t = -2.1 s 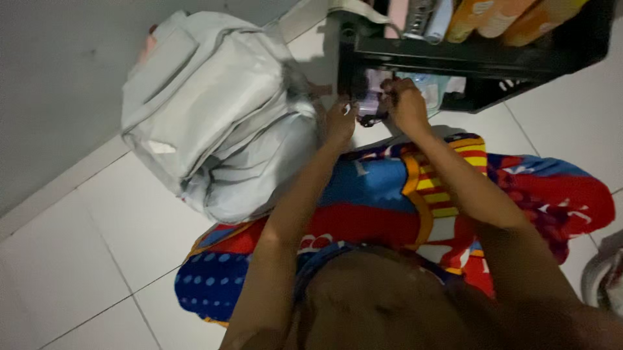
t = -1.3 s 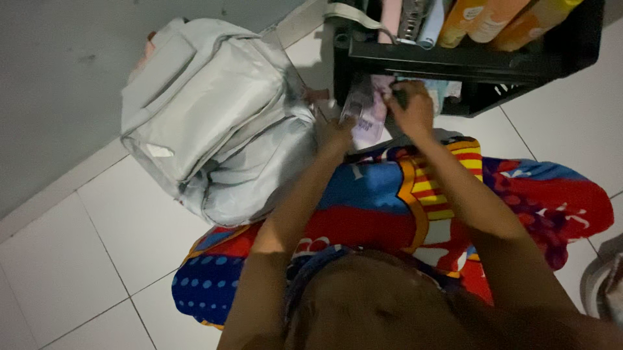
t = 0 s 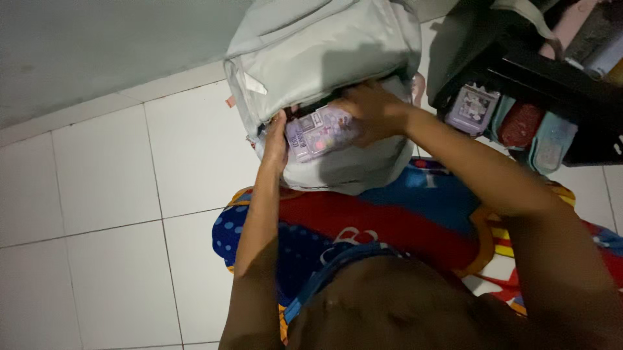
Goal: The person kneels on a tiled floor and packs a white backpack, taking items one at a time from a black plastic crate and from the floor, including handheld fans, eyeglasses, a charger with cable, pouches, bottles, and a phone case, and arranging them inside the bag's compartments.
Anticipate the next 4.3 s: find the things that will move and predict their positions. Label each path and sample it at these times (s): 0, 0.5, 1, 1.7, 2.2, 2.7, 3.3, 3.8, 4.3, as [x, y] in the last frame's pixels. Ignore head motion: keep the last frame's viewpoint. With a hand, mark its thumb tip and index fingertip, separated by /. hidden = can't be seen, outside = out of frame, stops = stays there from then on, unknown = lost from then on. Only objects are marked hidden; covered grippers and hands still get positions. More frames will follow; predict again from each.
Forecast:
flat translucent purple pencil case: [331, 128] [313, 111] [318, 113] [334, 106] [327, 103] stops
lilac cartoon pencil case: [473, 108] [473, 108] [473, 108] [473, 108] [473, 108] [468, 99] [476, 101] [487, 126] [412, 130]
left hand: [281, 111]/[286, 108] [345, 163]/[327, 129] [345, 172]/[346, 163] [313, 135]/[288, 78] [374, 132]/[372, 108] [447, 101]/[437, 112] [462, 105]/[450, 108] [461, 157]/[449, 155] [356, 154]/[356, 132]
right hand: [349, 141]/[331, 104] [330, 109]/[311, 80] [327, 104]/[315, 84] [331, 160]/[329, 145] [396, 116]/[397, 107] [464, 112]/[470, 102] [484, 112]/[492, 105] [507, 123]/[516, 111] [426, 136]/[425, 95]

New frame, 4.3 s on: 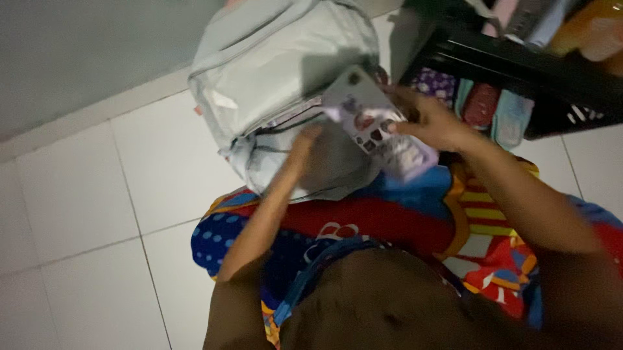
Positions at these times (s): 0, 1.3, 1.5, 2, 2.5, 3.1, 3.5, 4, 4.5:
lilac cartoon pencil case: [378, 123] [303, 106] [308, 99] [305, 103] [305, 103] [305, 103] [305, 103] hidden hidden
dark purple patterned pouch: [434, 87] [434, 87] [434, 87] [434, 87] [433, 94] [434, 116] [364, 122] [304, 115] [295, 105]
left hand: [327, 151]/[325, 130] [280, 168]/[251, 97] [305, 147]/[267, 94] [413, 117]/[409, 96] [416, 107]/[412, 114] [416, 125]/[408, 112] [327, 123]/[325, 114] [278, 130]/[264, 110] [274, 115]/[253, 106]
right hand: [387, 127]/[384, 89] [304, 107]/[289, 94] [314, 113]/[300, 96] [410, 100]/[411, 97] [422, 130]/[424, 112] [465, 93]/[471, 76] [407, 108]/[407, 88] [344, 94]/[342, 79] [324, 97]/[319, 83]

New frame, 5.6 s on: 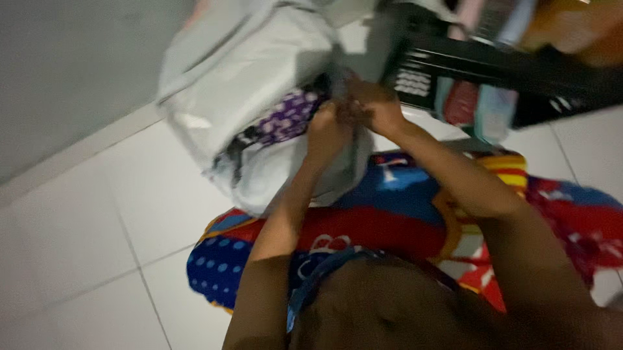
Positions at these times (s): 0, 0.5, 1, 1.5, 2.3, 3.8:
light teal pencil case: [495, 114] [498, 110] [501, 105] [428, 124] [305, 125] [287, 119]
left hand: [352, 117]/[341, 106] [448, 115]/[447, 113] [458, 107]/[462, 107] [402, 129]/[408, 131] [282, 153]/[275, 146] [333, 132]/[321, 113]
right hand: [351, 105]/[352, 101] [480, 97]/[492, 90] [481, 119]/[496, 109] [433, 154]/[436, 136] [336, 116]/[334, 83] [337, 109]/[339, 100]

